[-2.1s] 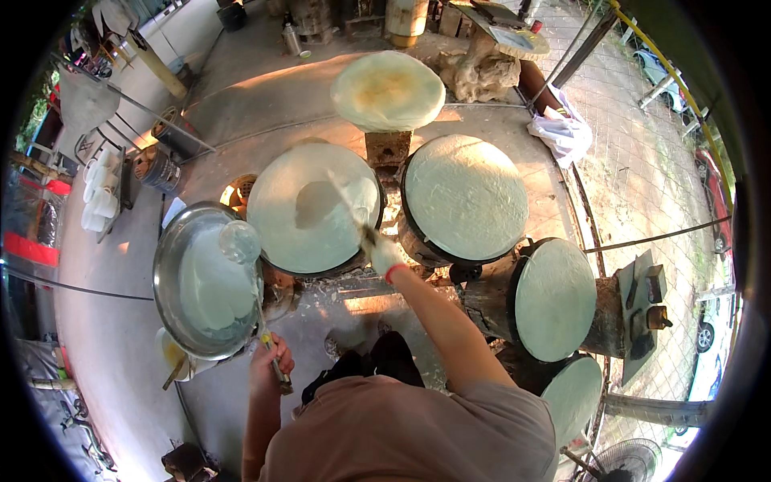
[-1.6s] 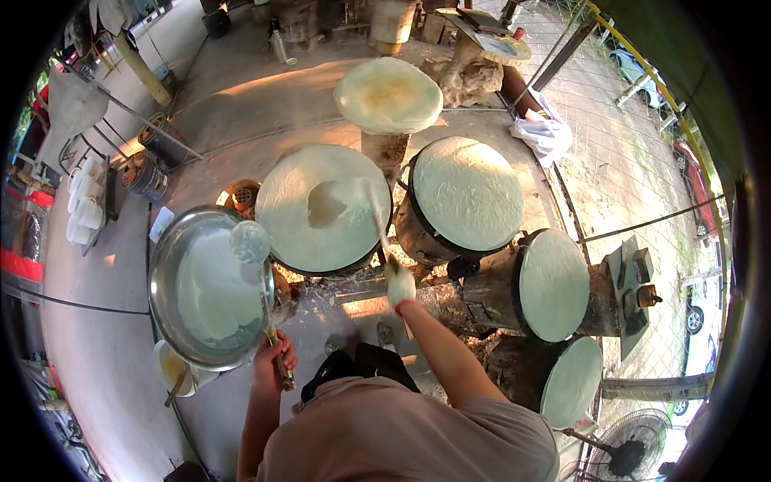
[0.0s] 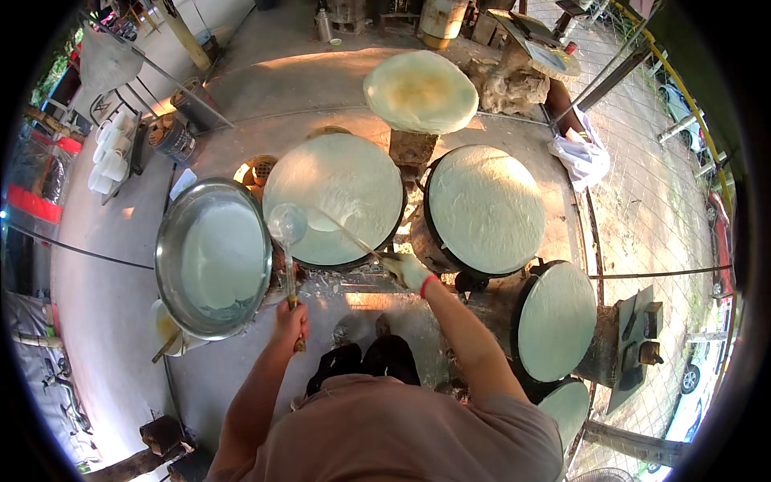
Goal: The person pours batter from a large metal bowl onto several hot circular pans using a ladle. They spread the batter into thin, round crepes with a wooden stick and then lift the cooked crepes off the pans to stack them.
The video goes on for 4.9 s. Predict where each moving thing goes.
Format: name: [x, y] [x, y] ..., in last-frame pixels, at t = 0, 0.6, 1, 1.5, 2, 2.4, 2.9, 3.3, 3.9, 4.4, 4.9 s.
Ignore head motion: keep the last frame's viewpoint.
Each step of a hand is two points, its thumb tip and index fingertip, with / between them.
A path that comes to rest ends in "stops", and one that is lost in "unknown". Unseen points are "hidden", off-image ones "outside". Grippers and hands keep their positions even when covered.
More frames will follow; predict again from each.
metal ladle with yellow handle: [290, 275] [270, 275] [364, 351] outside outside outside outside outside outside outside [422, 453]
long flat spreading stick: [367, 249] [353, 271] [448, 384] outside outside outside outside outside outside outside outside
left hand: [304, 306]/[302, 310] [271, 313]/[270, 315] [337, 375]/[333, 376] outside outside outside outside outside outside outside [401, 461]/[404, 460]
right hand: [383, 258]/[379, 256] [355, 285]/[358, 275] [425, 402]/[433, 393] outside outside outside outside outside outside outside outside

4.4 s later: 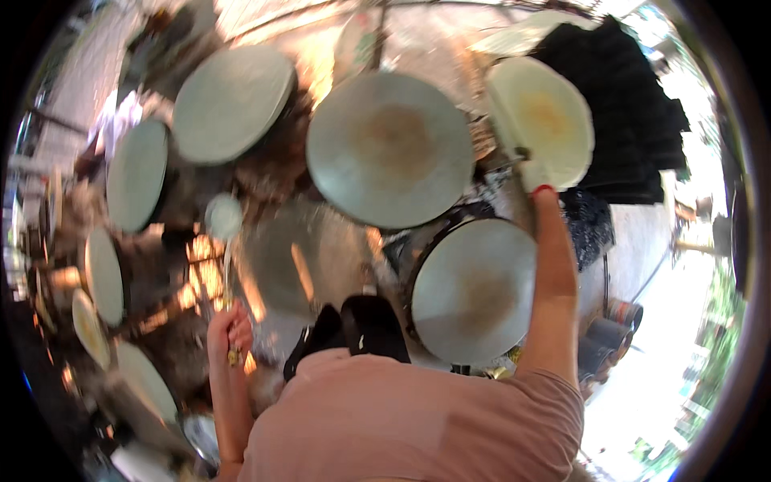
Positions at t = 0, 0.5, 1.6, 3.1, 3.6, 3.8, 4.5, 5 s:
metal ladle with yellow handle: [228, 275] [226, 301] [226, 442] [259, 457] outside outside [210, 436] [470, 381]
long flat spreading stick: [518, 147] [543, 124] [206, 347] [234, 443] [213, 465] outside [291, 393] [460, 363]
left hand: [231, 302]/[231, 306] [232, 327]/[235, 321] [239, 447]/[242, 445] [269, 456]/[272, 456] outside outside [227, 446]/[227, 449] [426, 412]/[425, 409]
right hand: [522, 163]/[524, 153] [544, 151]/[544, 142] [224, 349]/[215, 342] [229, 441]/[233, 436] [213, 466]/[216, 463] outside [322, 407]/[306, 397] [453, 386]/[459, 372]

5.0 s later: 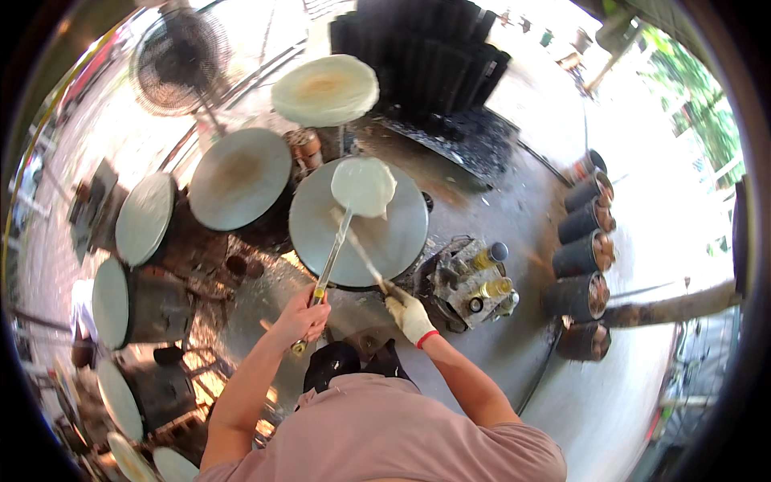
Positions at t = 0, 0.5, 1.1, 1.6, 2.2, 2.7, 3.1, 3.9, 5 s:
metal ladle with yellow handle: [335, 251] [371, 219] [336, 187] [312, 186] [286, 198] [260, 196] [257, 232] [292, 296] [182, 290]
long flat spreading stick: [375, 275] [401, 273] [388, 263] [368, 231] [360, 222] [399, 228] [363, 217] [373, 251] [289, 292]
left hand: [328, 307]/[325, 305] [344, 247]/[340, 240] [308, 208]/[314, 194] [271, 207]/[288, 192] [256, 232]/[260, 215] [261, 239]/[263, 239] [265, 275]/[263, 273] [284, 342]/[280, 332] [188, 333]/[191, 328]
right hand: [389, 300]/[386, 286] [389, 291]/[399, 284] [376, 263]/[383, 257] [368, 244]/[371, 240] [364, 241]/[365, 237] [389, 234]/[387, 230] [369, 226]/[367, 230] [384, 250]/[379, 250] [292, 296]/[298, 298]

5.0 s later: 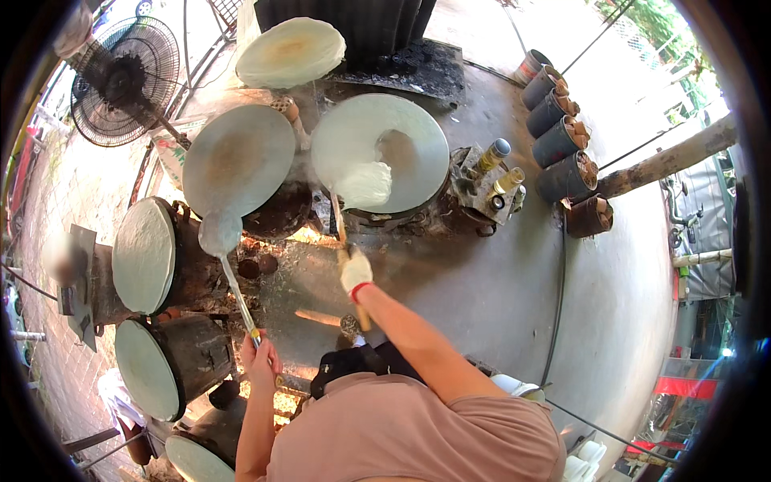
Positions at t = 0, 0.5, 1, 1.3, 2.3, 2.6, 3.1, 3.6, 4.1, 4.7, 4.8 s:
metal ladle with yellow handle: [236, 293] [252, 298] [345, 261] [376, 248] [372, 232] [379, 245] [372, 216] [388, 196] [248, 152] [230, 144] [223, 147]
long flat spreading stick: [342, 247] [393, 230] [425, 226] [419, 236] [431, 185] [421, 174] [445, 194] [426, 188] [358, 177] [277, 162] [294, 170]
left hand: [265, 339]/[264, 331] [280, 344]/[277, 335] [368, 312]/[368, 305] [401, 295]/[395, 289] [380, 277]/[379, 269] [390, 278]/[389, 276] [393, 243]/[386, 244] [401, 236]/[400, 240] [271, 193]/[269, 191] [223, 176]/[221, 170] [215, 179]/[213, 172]
right hand: [349, 248]/[353, 250] [386, 241]/[387, 244] [432, 237]/[432, 240] [438, 246]/[438, 244] [435, 196]/[431, 189] [431, 180]/[425, 179] [446, 210]/[439, 207] [438, 206]/[431, 197] [362, 189]/[361, 183] [281, 171]/[286, 168] [284, 172]/[287, 169]

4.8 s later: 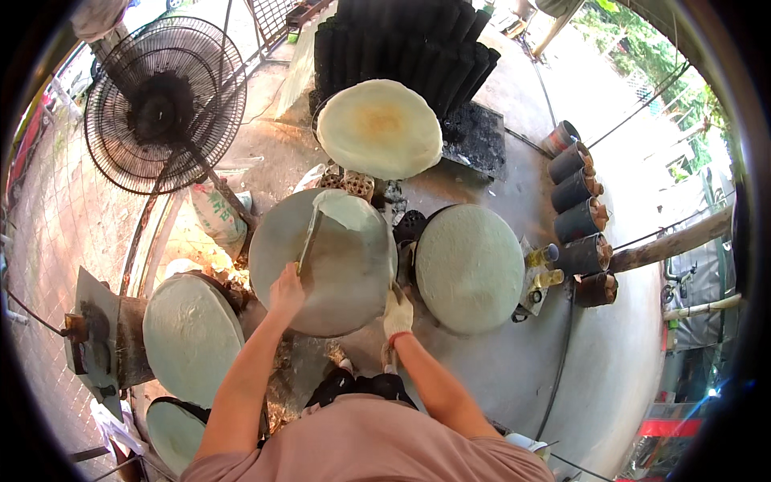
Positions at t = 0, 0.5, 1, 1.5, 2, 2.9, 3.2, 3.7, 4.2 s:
metal ladle with yellow handle: [308, 241] [279, 248] [256, 271] [227, 296] [246, 330] [323, 370] [322, 370] [252, 422] [255, 439]
long flat spreading stick: [393, 283] [345, 258] [360, 256] [333, 267] [341, 235] [349, 279] [354, 299] [307, 352] [347, 340]
left hand: [299, 278]/[294, 269] [262, 291]/[260, 268] [243, 318]/[241, 298] [255, 334]/[252, 330] [282, 363]/[278, 360] [347, 412]/[334, 404] [339, 415]/[326, 405] [290, 455]/[282, 446] [288, 469]/[281, 459]
right hand: [384, 286]/[382, 278] [356, 277]/[356, 268] [360, 270]/[358, 263] [352, 270]/[347, 269] [347, 253]/[345, 256] [365, 278]/[371, 283] [378, 298]/[375, 299] [309, 361]/[307, 362] [340, 346]/[337, 349]

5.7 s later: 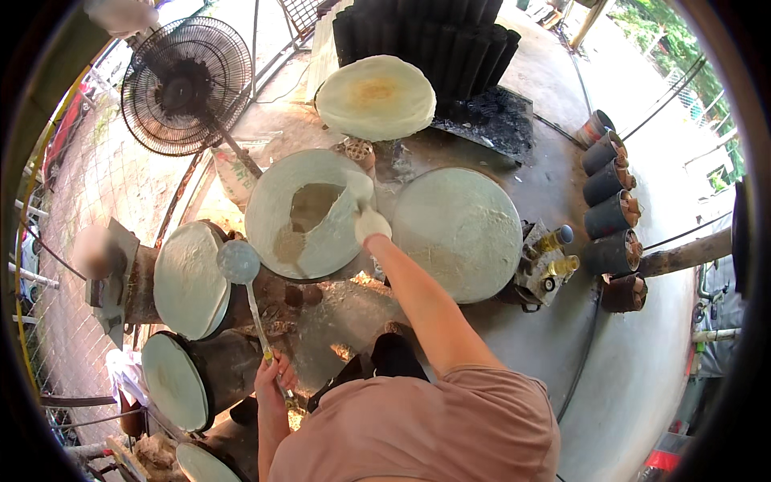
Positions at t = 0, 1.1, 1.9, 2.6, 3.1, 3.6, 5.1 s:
metal ladle with yellow handle: [255, 316] [264, 314] [283, 323] [276, 298] [208, 366] [181, 449] [171, 386]
long flat spreading stick: [363, 211] [357, 240] [363, 219] [369, 254] [270, 293] [172, 333] [197, 211]
thin round crepe: [175, 381] [175, 381] [175, 381] [175, 381] [175, 381] [173, 385] [155, 272]
thin round crepe: [190, 280] [190, 280] [190, 280] [190, 280] [190, 280] [190, 280] [191, 263]
left hand: [272, 360]/[276, 357] [277, 351]/[276, 345] [295, 344]/[295, 348] [297, 331]/[297, 338] [228, 388]/[230, 389] [196, 453]/[194, 452] [183, 397]/[183, 395]
right hand: [358, 220]/[363, 214] [360, 245]/[360, 239] [360, 228]/[358, 225] [371, 268]/[368, 260] [278, 314]/[278, 311] [173, 341]/[182, 334] [193, 235]/[197, 228]

